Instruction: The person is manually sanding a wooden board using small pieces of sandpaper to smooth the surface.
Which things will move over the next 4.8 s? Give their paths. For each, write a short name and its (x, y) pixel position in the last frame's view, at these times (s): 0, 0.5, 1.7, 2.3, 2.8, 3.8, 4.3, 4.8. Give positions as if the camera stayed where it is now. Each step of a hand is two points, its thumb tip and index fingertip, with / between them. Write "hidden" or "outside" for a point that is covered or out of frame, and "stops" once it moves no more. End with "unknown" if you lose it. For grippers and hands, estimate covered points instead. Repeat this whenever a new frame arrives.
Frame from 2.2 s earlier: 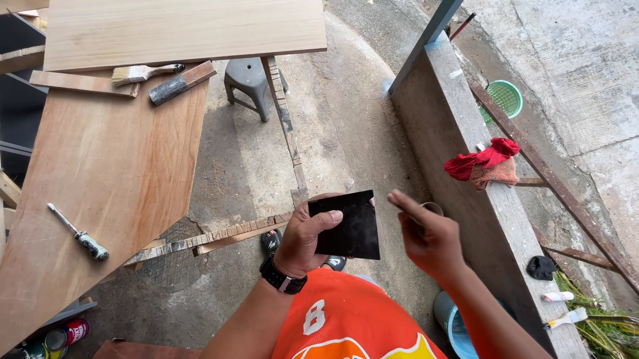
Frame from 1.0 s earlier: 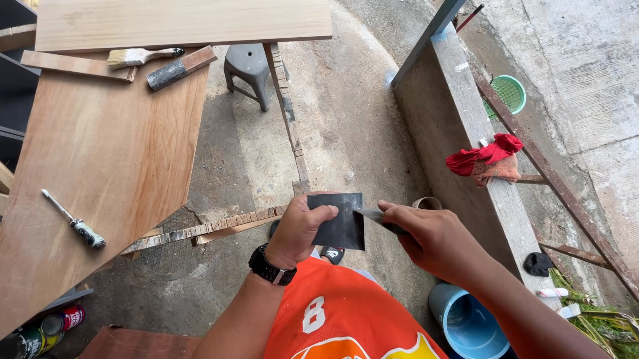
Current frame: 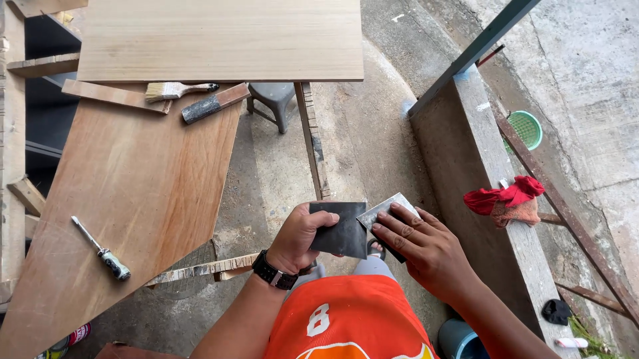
dark metal putty scraper: (338, 228) (384, 196) (364, 78) (313, 42) (313, 63) (331, 110) (320, 114) (319, 122)
thin metal putty scraper: (389, 222) (433, 172) (402, 43) (344, 20) (325, 22) (330, 59) (314, 67) (314, 69)
left hand: (338, 218)/(342, 213) (382, 186)/(382, 184) (357, 67)/(354, 67) (305, 34)/(308, 23) (305, 59)/(301, 47) (328, 116)/(318, 109) (312, 112)/(316, 116) (310, 124)/(305, 125)
right hand: (409, 238)/(376, 228) (461, 184)/(423, 183) (425, 50)/(393, 49) (369, 25)/(339, 26) (328, 9)/(315, 6) (327, 49)/(321, 50) (327, 60)/(323, 82) (325, 56)/(322, 86)

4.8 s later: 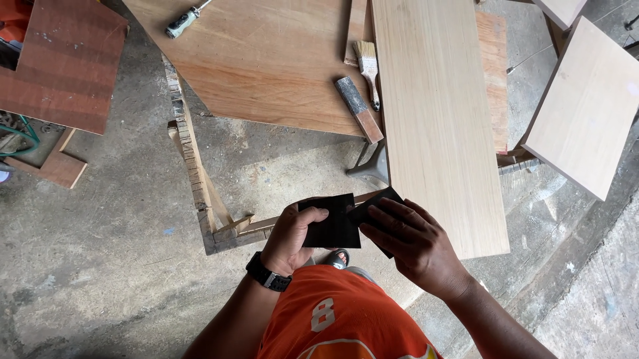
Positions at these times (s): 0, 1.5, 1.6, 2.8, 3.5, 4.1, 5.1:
dark metal putty scraper: (329, 221) (428, 220) (430, 219) (419, 218) (409, 217) (419, 128) (435, 170)
thin metal putty scraper: (378, 215) (457, 91) (454, 89) (440, 94) (416, 81) (487, 40) (486, 31)
left hand: (325, 212)/(326, 205) (422, 216)/(416, 220) (425, 217)/(418, 220) (415, 213)/(413, 220) (405, 214)/(405, 222) (423, 120)/(418, 124) (434, 159)/(438, 155)
right hand: (395, 227)/(359, 226) (469, 90)/(451, 86) (465, 87)/(447, 84) (460, 98)/(434, 94) (429, 87)/(414, 81) (493, 44)/(483, 35) (490, 41)/(486, 37)

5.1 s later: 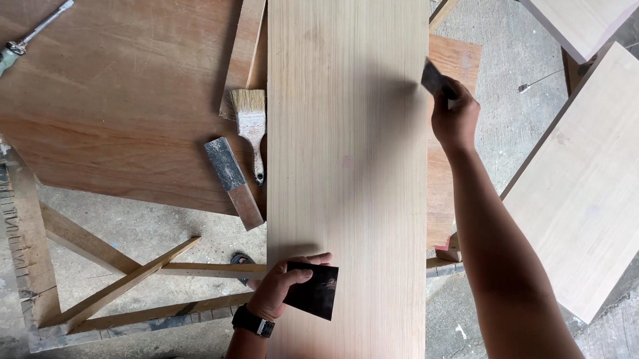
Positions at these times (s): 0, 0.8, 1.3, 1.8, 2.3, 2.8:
dark metal putty scraper: (312, 289) (311, 287) (310, 282) (311, 279) (305, 264) (320, 272)
thin metal putty scraper: (434, 80) (391, 129) (390, 93) (389, 160) (336, 273) (374, 256)
left hand: (312, 273)/(327, 262) (311, 272)/(322, 266) (310, 271)/(325, 259) (310, 266)/(312, 263) (296, 257)/(307, 250) (320, 262)/(326, 253)
right hand: (439, 93)/(434, 87) (415, 140)/(389, 119) (416, 108)/(383, 88) (405, 168)/(385, 156) (359, 286)/(329, 285) (399, 265)/(362, 255)

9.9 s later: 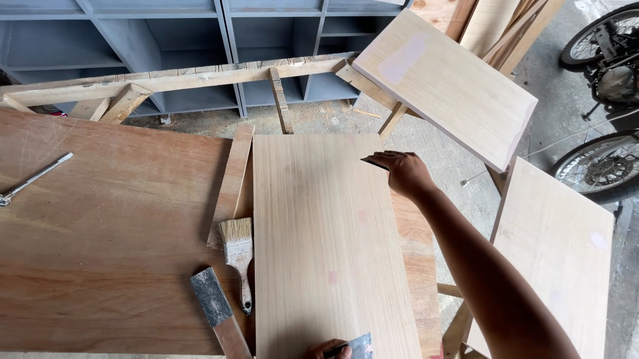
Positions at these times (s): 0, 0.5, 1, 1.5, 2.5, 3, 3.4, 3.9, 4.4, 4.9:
dark metal putty scraper: (353, 349) outside outside outside outside stops
thin metal putty scraper: (374, 163) (377, 347) outside outside (352, 273) (353, 282) (338, 264) (351, 260) (363, 268) (333, 258)
left hand: (349, 348)/(349, 353) (315, 358)/outside outside outside outside outside outside stops
right hand: (399, 169)/(368, 156) outside/(378, 343) outside outside (374, 279)/(352, 274) (365, 297)/(340, 280) (354, 265)/(328, 265) (373, 268)/(340, 268) (385, 276)/(364, 267) (339, 281)/(339, 271)

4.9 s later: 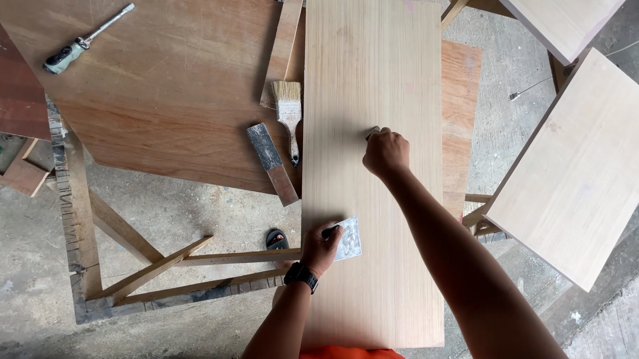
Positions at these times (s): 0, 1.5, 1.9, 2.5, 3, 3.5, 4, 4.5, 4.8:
dark metal putty scraper: (342, 240) (343, 239) (342, 238) (342, 238) (340, 232) (346, 222) (344, 219) (341, 242) (342, 240)
thin metal putty scraper: (373, 133) (382, 132) (371, 134) (381, 163) (393, 196) (386, 227) (377, 242) (386, 137) (380, 137)
left hand: (339, 229)/(341, 226) (341, 230)/(343, 227) (340, 229)/(343, 226) (339, 226)/(342, 224) (336, 217)/(336, 216) (339, 208)/(340, 204) (340, 208)/(343, 208) (337, 231)/(339, 235) (338, 231)/(339, 234)
right hand: (377, 152)/(377, 146) (406, 139)/(380, 129) (391, 146)/(372, 135) (401, 168)/(381, 163) (401, 204)/(393, 188) (399, 238)/(376, 225) (400, 240)/(371, 241) (406, 144)/(387, 136) (399, 143)/(376, 136)

